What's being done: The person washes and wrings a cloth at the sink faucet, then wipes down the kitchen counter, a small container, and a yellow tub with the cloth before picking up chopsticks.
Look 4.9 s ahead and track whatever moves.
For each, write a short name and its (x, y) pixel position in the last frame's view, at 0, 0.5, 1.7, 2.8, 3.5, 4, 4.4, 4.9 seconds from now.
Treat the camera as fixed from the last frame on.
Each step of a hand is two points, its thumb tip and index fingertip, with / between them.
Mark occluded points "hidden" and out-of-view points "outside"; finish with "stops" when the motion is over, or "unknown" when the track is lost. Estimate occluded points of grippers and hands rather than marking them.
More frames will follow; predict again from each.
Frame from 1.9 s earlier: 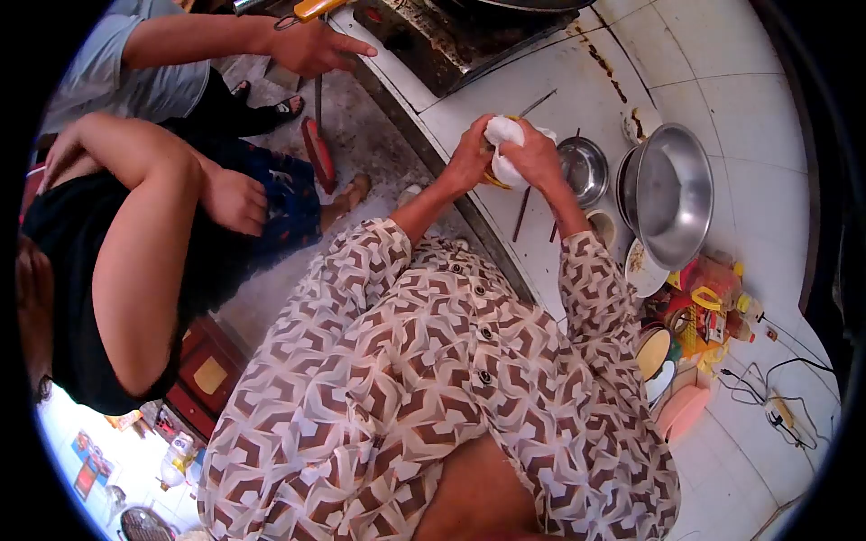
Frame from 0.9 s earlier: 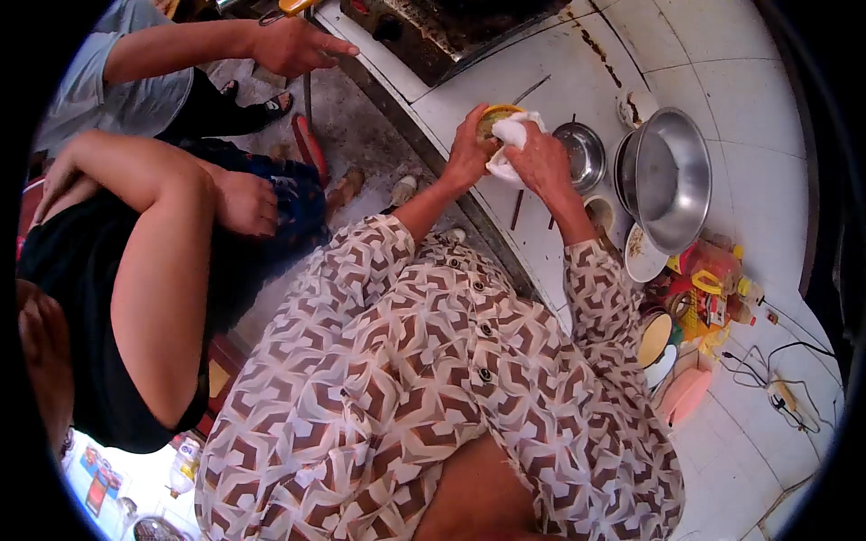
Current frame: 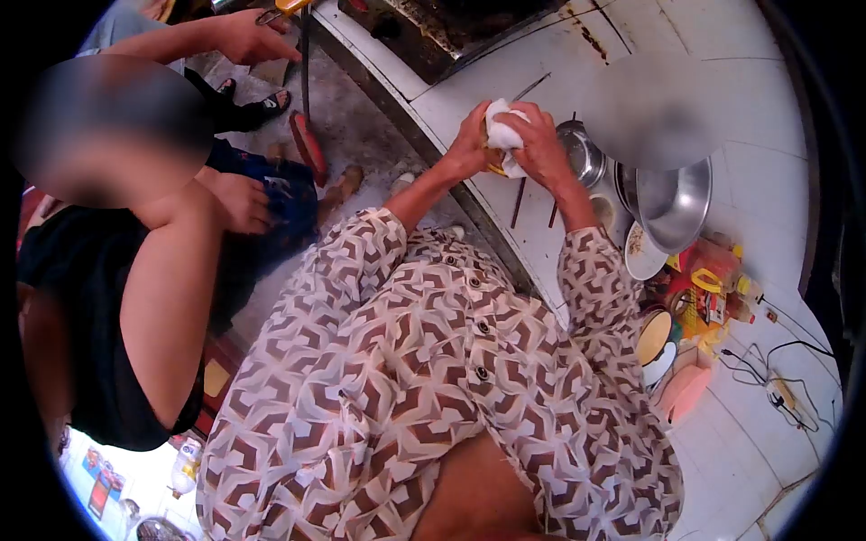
white cloth: (505, 133) (519, 129) (564, 127) (551, 221) (512, 191) (511, 159) (566, 67) (568, 84)
yellow lidded tub: (498, 151) (503, 141) (510, 136) (507, 130) (491, 94) (478, 119) (498, 134) (516, 147)
left hand: (506, 161)/(495, 106) (501, 152)/(492, 104) (499, 147)/(486, 107) (492, 127)/(478, 95) (467, 125)/(478, 86) (454, 153)/(458, 116) (475, 189)/(483, 141) (496, 209)/(507, 151)
right hand: (516, 149)/(498, 121) (529, 130)/(521, 101) (569, 137)/(572, 105) (570, 221)/(557, 209) (524, 187)/(521, 177) (497, 175)/(502, 144) (579, 71)/(581, 54) (574, 93)/(570, 74)

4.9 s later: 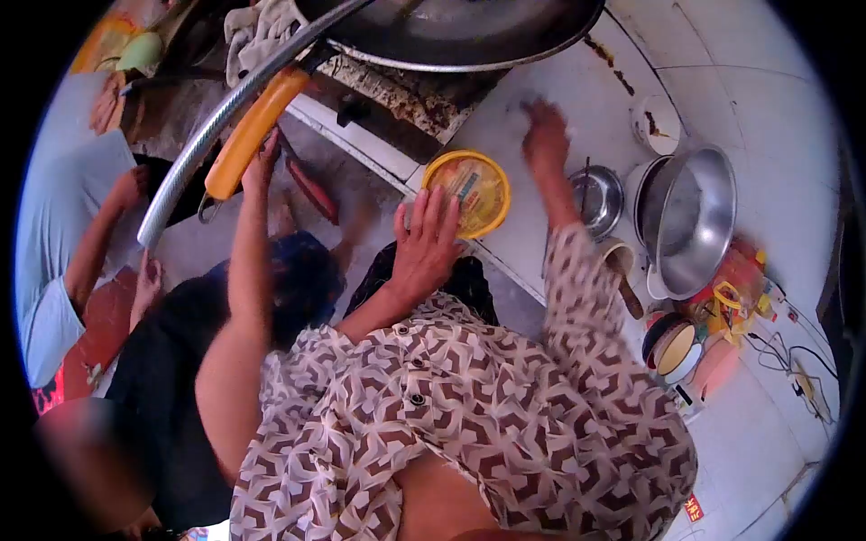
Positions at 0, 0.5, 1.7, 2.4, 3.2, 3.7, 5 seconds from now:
white cloth: (529, 108) hidden (445, 142) (526, 108) (599, 72) (630, 68) (544, 98)
yellow lidded tub: (465, 193) (483, 191) (443, 178) (452, 174) (520, 202) (539, 217) (468, 142)
left hand: (456, 249)/(453, 201) (469, 250)/(467, 206) (453, 204)/(462, 193) (455, 201)/(462, 179) (500, 240)/(530, 212) (489, 235)/(533, 235) (476, 174)/(507, 152)
right hand: (537, 116)/(530, 97) (560, 51)/(560, 38) (465, 154)/(449, 139) (530, 113)/(539, 85) (575, 83)/(565, 54) (604, 70)/(616, 49) (502, 115)/(506, 92)

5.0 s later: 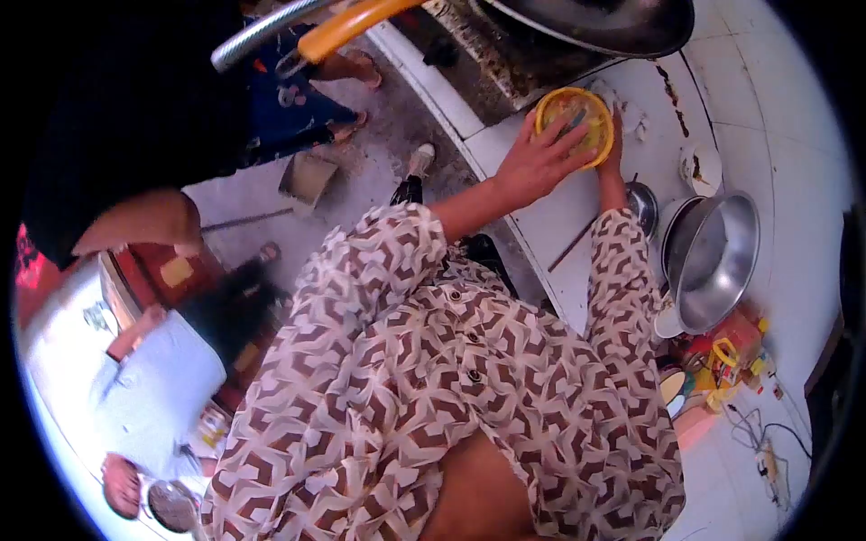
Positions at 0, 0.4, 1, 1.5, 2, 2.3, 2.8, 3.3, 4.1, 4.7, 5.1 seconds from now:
white cloth: (628, 119) (536, 193) (527, 179) (497, 111) (489, 122) (528, 153) (494, 80) (525, 93) (558, 155) (576, 199) (521, 156)
yellow lidded tub: (574, 128) (554, 99) (580, 132) stops
left hand: (555, 165)/(594, 155) (556, 148)/(583, 126) (345, 284)/(347, 278) (382, 325)/(386, 319) (368, 283)/(372, 278) (377, 284)/(382, 280) (359, 262)/(363, 257) (356, 271)/(361, 267) (370, 204)/(377, 198) (365, 215)/(374, 211) (361, 219)/(369, 215)
right hand: (585, 121)/(594, 101) (518, 196)/(518, 172) (534, 191)/(515, 166) (505, 121)/(486, 97) (492, 126)/(473, 105) (536, 183)/(519, 157) (513, 104)/(488, 87) (540, 75)/(524, 55) (581, 161)/(568, 141) (580, 220)/(576, 194) (530, 169)/(529, 149)

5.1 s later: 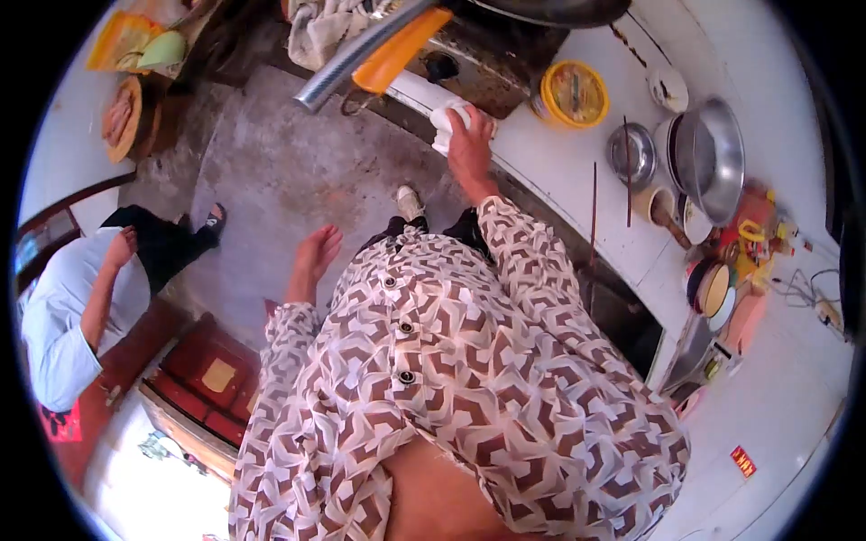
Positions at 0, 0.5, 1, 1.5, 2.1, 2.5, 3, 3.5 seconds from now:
white cloth: (453, 126) (487, 153) (503, 142) (455, 115) (455, 115) (451, 122) (448, 138) (457, 120)
brown wooden chopstick: (594, 214) (594, 214) (594, 214) (532, 160) (557, 94) (512, 159) (622, 213) (655, 281)
brown wooden chopstick: (628, 170) (628, 170) (628, 170) (628, 170) (563, 94) (517, 160) (624, 216) (655, 284)
left hand: (322, 230)/(330, 225) (319, 222)/(326, 220) (340, 200)/(345, 198) (475, 147)/(475, 154) (440, 156)/(444, 164) (453, 157)/(457, 114) (433, 127)/(436, 116) (381, 78)/(406, 74)
right hand: (464, 137)/(456, 117) (500, 181)/(495, 156) (510, 167)/(507, 141) (536, 182)/(541, 174) (554, 106)/(563, 101) (513, 138)/(502, 131) (620, 202)/(612, 184) (664, 267)/(656, 248)

